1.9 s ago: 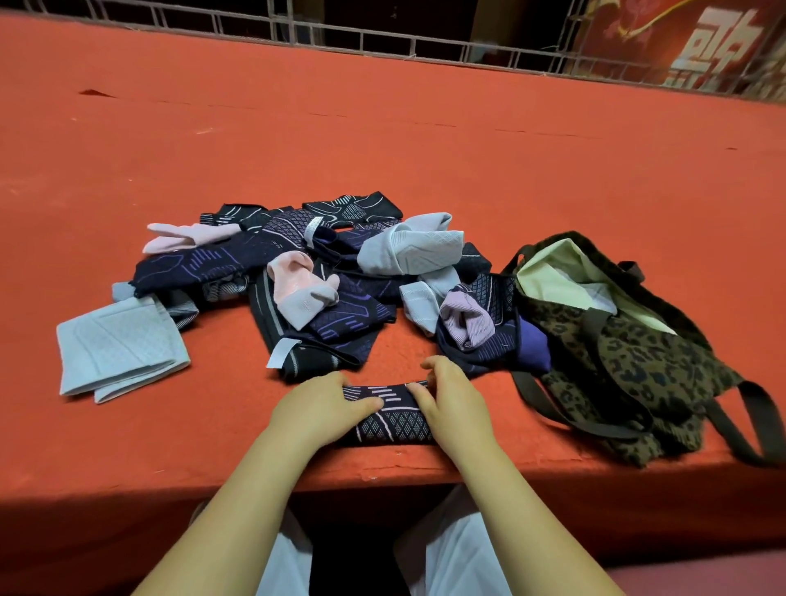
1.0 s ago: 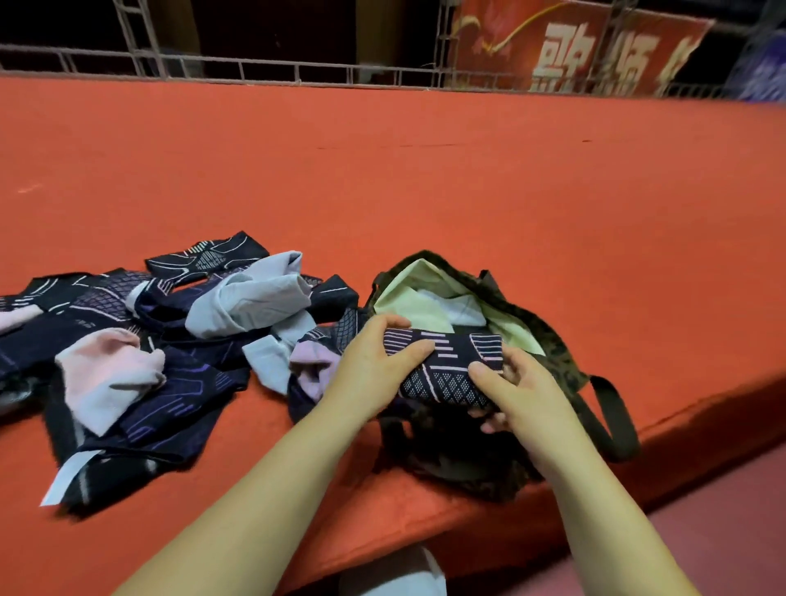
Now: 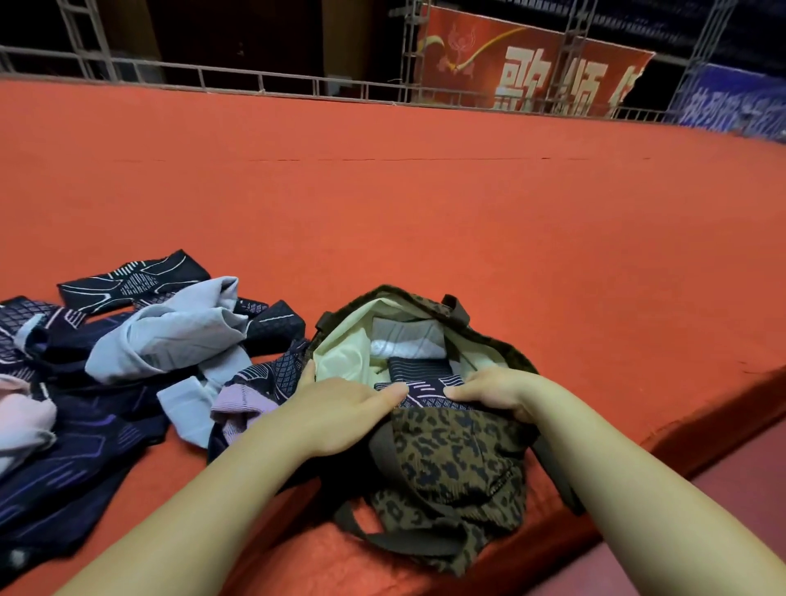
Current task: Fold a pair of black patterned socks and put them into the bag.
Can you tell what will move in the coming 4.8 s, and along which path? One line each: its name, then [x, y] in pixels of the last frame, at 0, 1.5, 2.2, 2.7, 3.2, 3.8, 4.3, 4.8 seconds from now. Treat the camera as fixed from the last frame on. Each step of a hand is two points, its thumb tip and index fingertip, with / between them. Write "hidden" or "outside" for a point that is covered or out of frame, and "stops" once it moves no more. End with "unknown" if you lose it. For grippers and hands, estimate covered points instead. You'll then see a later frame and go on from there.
black sock with pink pattern: [427, 393] [448, 379] stops
black patterned sock with lilac lining: [253, 396] [253, 396] [233, 420] [55, 565] outside [184, 583] outside outside
leopard print tote bag: [430, 430] [429, 426] [411, 438] stops
left hand: [399, 378]/[385, 420] [310, 428]/[317, 439] [65, 548]/[125, 501] outside/[51, 517] outside outside [36, 591]/[16, 582] outside
right hand: [438, 391]/[451, 406] [353, 395]/[363, 418] [172, 440]/[202, 436] [92, 473]/[12, 552] [16, 543]/[77, 578] [138, 507]/[160, 516] outside outside

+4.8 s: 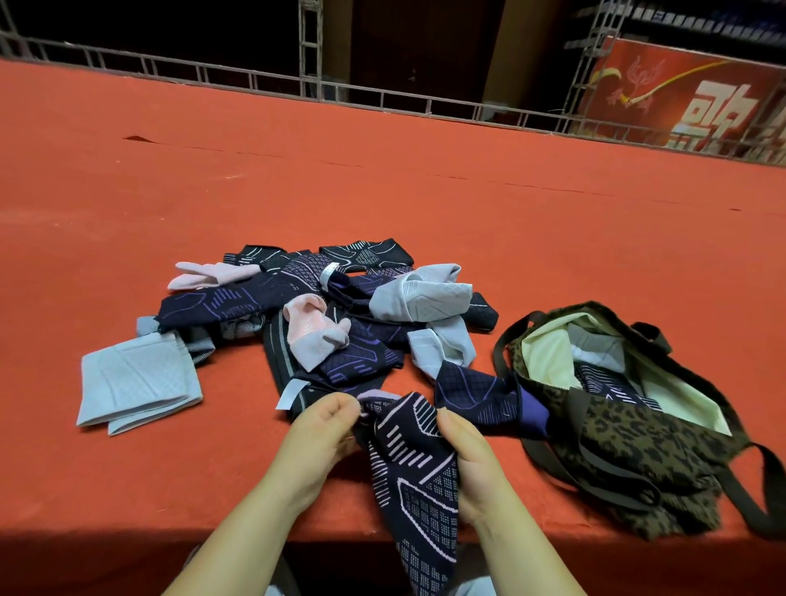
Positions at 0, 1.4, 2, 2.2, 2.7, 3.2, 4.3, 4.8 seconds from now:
black patterned sock with lilac lining: [414, 479] [389, 471] [370, 446] [375, 425] [399, 445] [415, 462] [388, 477] [407, 368]
left hand: [364, 401]/[373, 411] [335, 388]/[343, 399] [328, 331]/[337, 346] [302, 341]/[310, 367] [338, 425]/[329, 410] [360, 440]/[370, 449] [364, 449]/[363, 449] [395, 393]/[390, 367]
right hand: [425, 417]/[399, 421] [413, 432]/[424, 421] [425, 489]/[417, 464] [453, 422]/[441, 412] [459, 419]/[471, 400] [444, 404]/[456, 370] [415, 477]/[432, 478] [425, 395]/[442, 381]

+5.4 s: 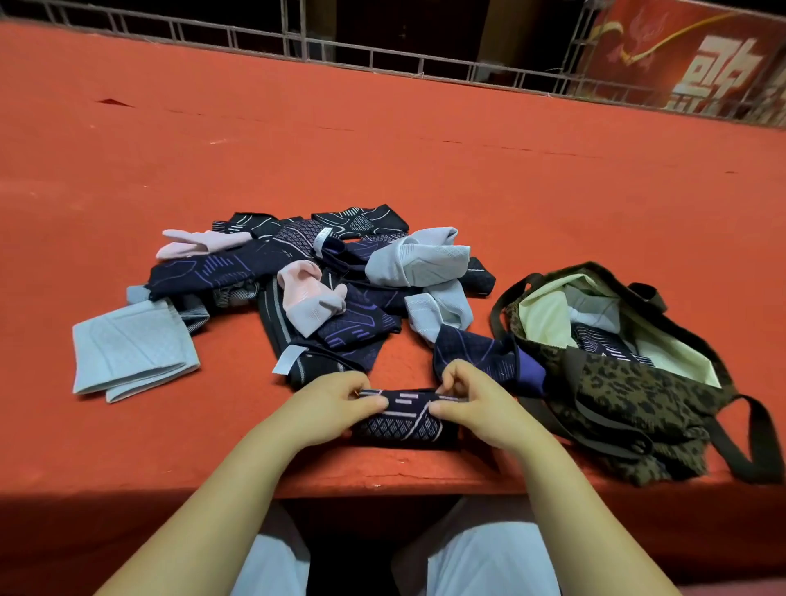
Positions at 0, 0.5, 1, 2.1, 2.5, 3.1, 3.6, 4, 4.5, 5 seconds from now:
black patterned sock with lilac lining: [405, 418] [400, 409] [465, 404] [660, 318] [635, 319] [654, 318] [676, 283] [614, 351] [623, 333] [599, 339]
left hand: [386, 399]/[364, 409] [396, 394]/[369, 390] [449, 370]/[436, 365] [638, 300]/[636, 295] [634, 305]/[612, 304] [625, 306]/[626, 300] [644, 287]/[639, 274] [597, 327]/[563, 334] [607, 328]/[596, 320] [586, 327]/[554, 324]
right hand: [428, 411]/[448, 394] [427, 373]/[437, 367] [483, 371]/[494, 371] [693, 295]/[657, 300] [647, 300]/[650, 291] [662, 327]/[675, 315] [683, 297]/[710, 287] [638, 344]/[645, 364] [644, 325]/[665, 338] [619, 333]/[641, 317]

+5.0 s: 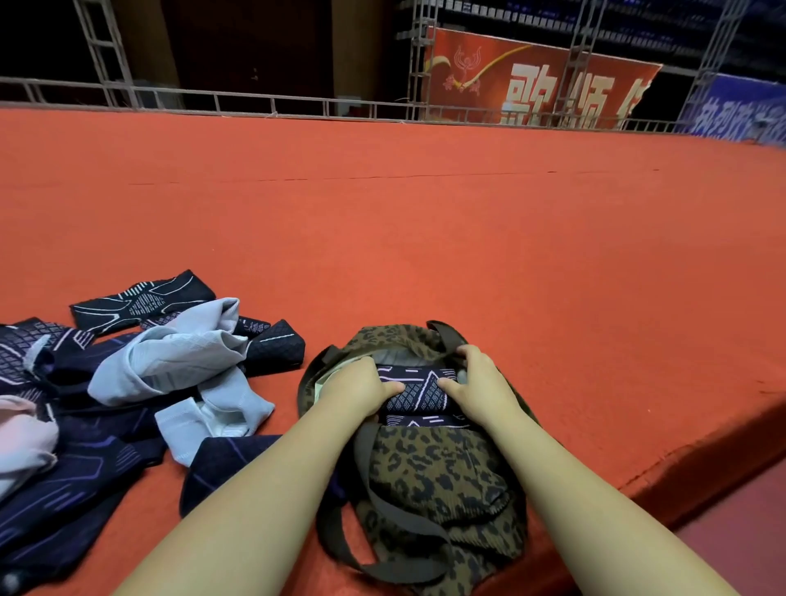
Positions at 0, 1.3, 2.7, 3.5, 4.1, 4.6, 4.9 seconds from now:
dark sock with purple pattern: [221, 465] [203, 513] [90, 568] [137, 573] [97, 595] outside outside
left hand: [401, 381]/[371, 383] [145, 463]/[146, 481] outside outside outside outside outside
right hand: [436, 378]/[459, 351] [205, 482]/[204, 487] [104, 483]/[98, 480] [168, 494]/[169, 466] [206, 479]/[210, 478] outside [40, 538]/outside

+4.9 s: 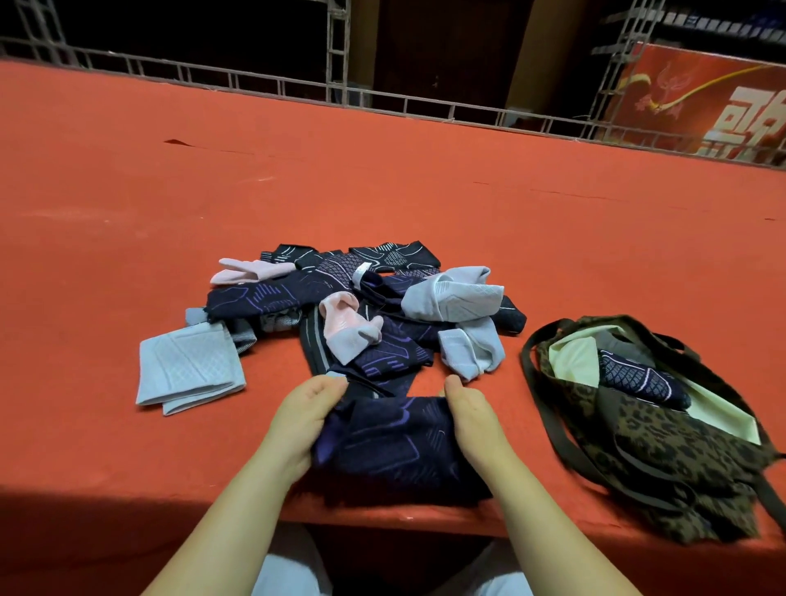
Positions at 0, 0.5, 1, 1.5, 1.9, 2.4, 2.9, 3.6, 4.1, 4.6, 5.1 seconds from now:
dark sock with purple pattern: [395, 445] [439, 452] [430, 462] [415, 458] [423, 458] [440, 452] [475, 326] [453, 459] [452, 456] stops
left hand: [347, 380]/[346, 397] [399, 410]/[383, 375] [377, 382]/[377, 363] [400, 364]/[374, 367] [379, 419]/[398, 391] [422, 370]/[408, 359] [440, 323]/[446, 314] [419, 415]/[411, 410] [431, 497]/[438, 448] [425, 432]/[417, 436] [429, 419]/[413, 420]
right hand: [440, 370]/[446, 416] [465, 361]/[440, 403] [457, 482]/[450, 456] [431, 438]/[421, 399] [439, 388]/[438, 406] [451, 356]/[436, 358] [507, 317]/[496, 318] [474, 423]/[485, 432] [479, 410]/[481, 408] [487, 450]/[473, 448] [480, 439]/[492, 450]

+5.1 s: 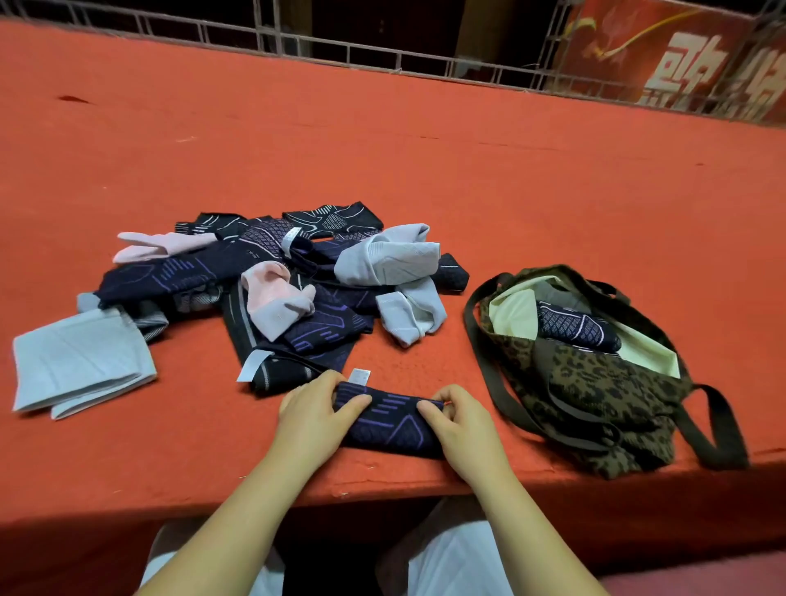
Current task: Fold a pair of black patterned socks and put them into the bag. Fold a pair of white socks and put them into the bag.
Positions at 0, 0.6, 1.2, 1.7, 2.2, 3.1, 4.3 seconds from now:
dark sock with purple pattern: [388, 420] [390, 420] [560, 363] [616, 338] [602, 354] [580, 348] [591, 349]
left hand: [365, 390]/[349, 393] [370, 395]/[347, 397] [523, 325]/[506, 316] [592, 317]/[565, 302] [594, 341]/[572, 350] [547, 347]/[544, 365] [318, 387]/[325, 384]
right hand: [419, 404]/[431, 413] [406, 399]/[420, 404] [565, 371]/[575, 349] [634, 317]/[638, 341] [610, 342]/[604, 356] [594, 326]/[598, 360] [399, 319]/[416, 332]

